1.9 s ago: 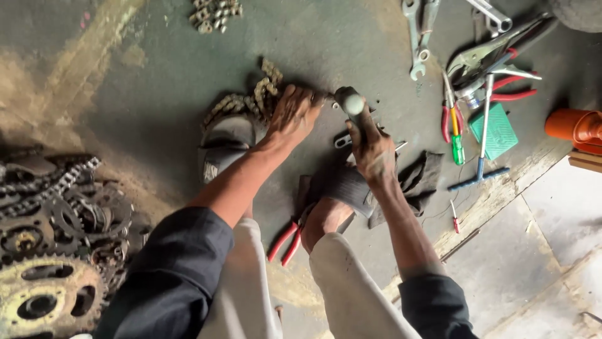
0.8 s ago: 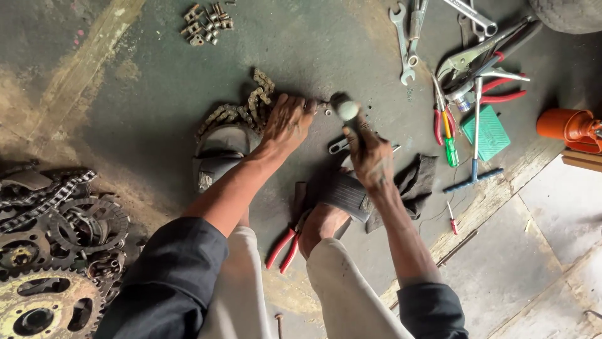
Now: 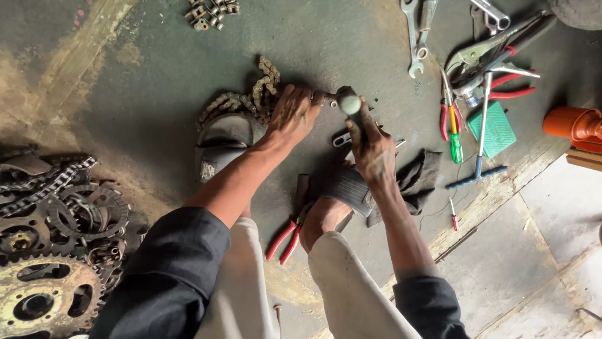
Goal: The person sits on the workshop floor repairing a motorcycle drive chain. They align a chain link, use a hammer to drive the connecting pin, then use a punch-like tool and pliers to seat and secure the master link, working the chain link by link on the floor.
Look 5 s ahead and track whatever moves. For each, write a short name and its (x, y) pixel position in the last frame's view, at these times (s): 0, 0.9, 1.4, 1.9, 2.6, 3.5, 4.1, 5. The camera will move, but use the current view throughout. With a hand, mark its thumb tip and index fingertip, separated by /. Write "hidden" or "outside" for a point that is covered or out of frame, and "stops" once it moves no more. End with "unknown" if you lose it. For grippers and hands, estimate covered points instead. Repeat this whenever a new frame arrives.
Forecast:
small steel sledge hammer: (357, 115) (353, 115) (354, 114) (354, 113) (372, 116) (349, 116) (346, 117) (360, 122)
right hand: (352, 123)/(367, 101) (348, 124)/(362, 100) (349, 122)/(363, 98) (351, 121)/(365, 102) (366, 125)/(378, 107) (344, 123)/(359, 99) (343, 124)/(356, 100) (354, 130)/(360, 113)

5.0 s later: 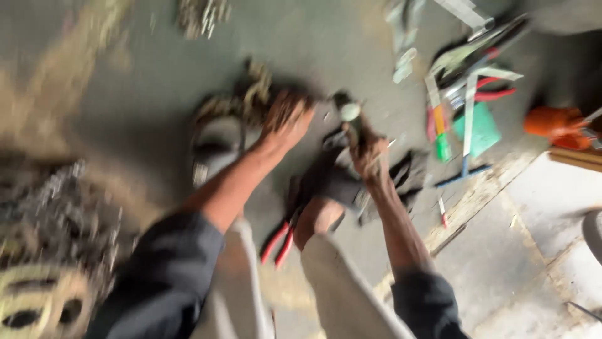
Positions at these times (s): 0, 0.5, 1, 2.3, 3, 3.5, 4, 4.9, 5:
small steel sledge hammer: (354, 122) (348, 124) (387, 127) (413, 149) stops
dark chain breaker body: (336, 137) (336, 137) (336, 137) (336, 137) (350, 143) (316, 152) (266, 139) (358, 184) (459, 230)
silver T-handle chain breaker screw pin: (389, 142) (389, 142) hidden (375, 152) (376, 161) (342, 176) (305, 150) (397, 180) (457, 199)
left hand: (303, 113)/(309, 102) (301, 113)/(306, 106) (298, 113)/(310, 98) (304, 114)/(306, 98) (322, 125)/(319, 98) (317, 162)/(312, 158) (278, 147)/(267, 158) (362, 151)/(342, 160) (454, 172)/(414, 167)
right hand: (348, 130)/(354, 114) (345, 130)/(359, 108) (374, 142)/(372, 134) (373, 159)/(386, 150) (378, 164)/(375, 162) (351, 183)/(349, 174) (303, 162)/(304, 148) (384, 192)/(378, 172) (435, 201)/(424, 178)

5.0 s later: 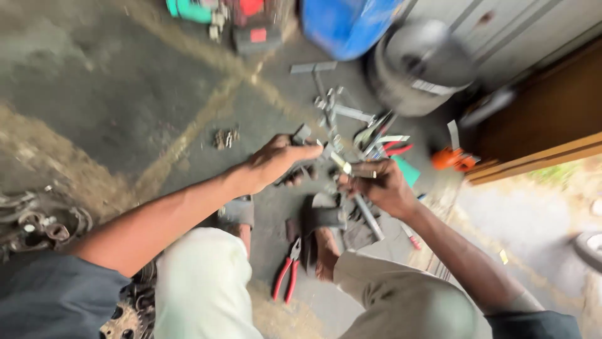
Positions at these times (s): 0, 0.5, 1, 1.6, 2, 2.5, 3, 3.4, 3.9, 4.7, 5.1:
dark chain breaker body: (306, 144) (324, 161) (330, 190) (332, 193) (329, 185) (344, 207) (335, 200) (337, 207) (338, 206) (323, 226) (337, 213)
silver T-handle chain breaker screw pin: (345, 167) (368, 180) (375, 206) (381, 215) (380, 206) (376, 205) (372, 206) (377, 211) (381, 221) (482, 211) (490, 222)
left hand: (321, 146)/(319, 158) (337, 167)/(327, 183) (354, 212)/(341, 203) (352, 216)/(340, 201) (350, 212)/(337, 203) (357, 229)/(346, 219) (351, 222)/(344, 213) (350, 228)/(344, 219) (343, 218)/(344, 219) (326, 228)/(329, 229) (337, 215)/(339, 217)
right hand: (349, 180)/(341, 173) (387, 178)/(375, 165) (397, 197)/(388, 208) (497, 236)/(411, 222) (425, 239)/(344, 255) (388, 203)/(371, 203) (378, 224)/(369, 216) (388, 222)/(384, 201) (384, 236)/(378, 222) (484, 224)/(477, 231) (492, 240)/(485, 242)

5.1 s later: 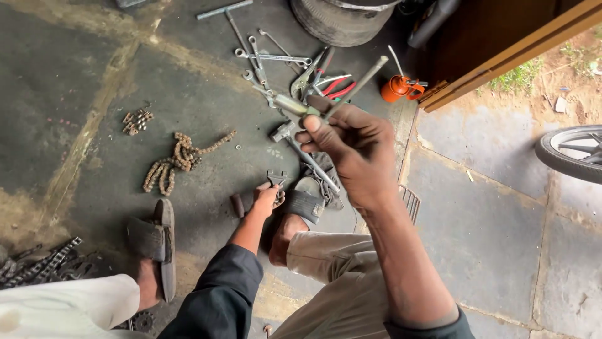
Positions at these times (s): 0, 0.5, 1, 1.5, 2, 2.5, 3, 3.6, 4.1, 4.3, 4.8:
rusty drive chain: (179, 159) (179, 159) (179, 159) (179, 159) (179, 159) (179, 159) (179, 159) (187, 167) stops
dark chain breaker body: (274, 182) (288, 173) stops
silver T-handle chain breaker screw pin: (303, 110) (310, 111) outside (249, 48) (238, 98) (227, 104) (230, 118) (231, 122) stops
left hand: (278, 185)/(281, 186) (262, 163)/(249, 158) unknown
right hand: (309, 125)/(310, 131) (316, 121)/(314, 115) outside (261, 59)/(266, 58) (243, 107)/(241, 102) (231, 111)/(227, 102) (236, 124)/(233, 117) stops

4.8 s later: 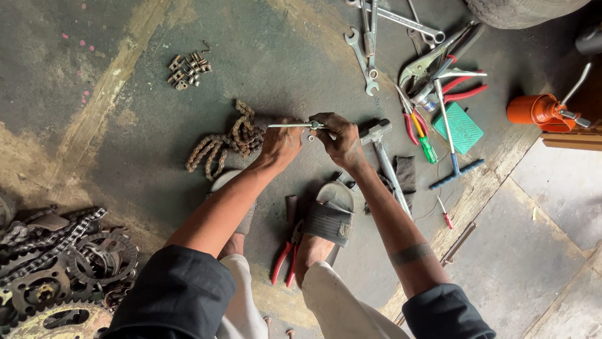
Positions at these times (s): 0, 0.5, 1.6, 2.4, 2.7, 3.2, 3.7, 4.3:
left hand: (295, 132)/(296, 134) (299, 134)/(297, 133) (294, 140)/(300, 124) (304, 134)/(300, 119) (301, 134)/(301, 130) (305, 132)/(305, 128) (304, 132)/(303, 128) (300, 132)/(299, 122)
right hand: (311, 131)/(311, 119) (312, 131)/(311, 120) (309, 134)/(307, 123) (308, 133)/(306, 124) (309, 133)/(307, 125) (310, 133)/(308, 126) (310, 133)/(308, 126) (335, 126)/(332, 122)

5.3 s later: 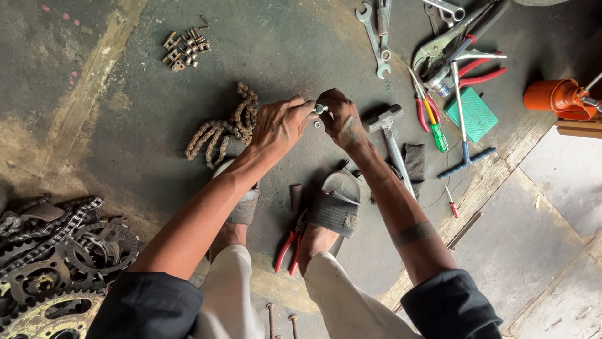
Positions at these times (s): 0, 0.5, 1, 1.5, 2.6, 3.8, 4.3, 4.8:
right hand: (319, 111)/(315, 106) (318, 111)/(315, 105) (366, 115)/(365, 112) (377, 146)/(396, 138) (320, 112)/(315, 103) (321, 114)/(315, 105) (319, 115)/(314, 106) (359, 117)/(356, 113)

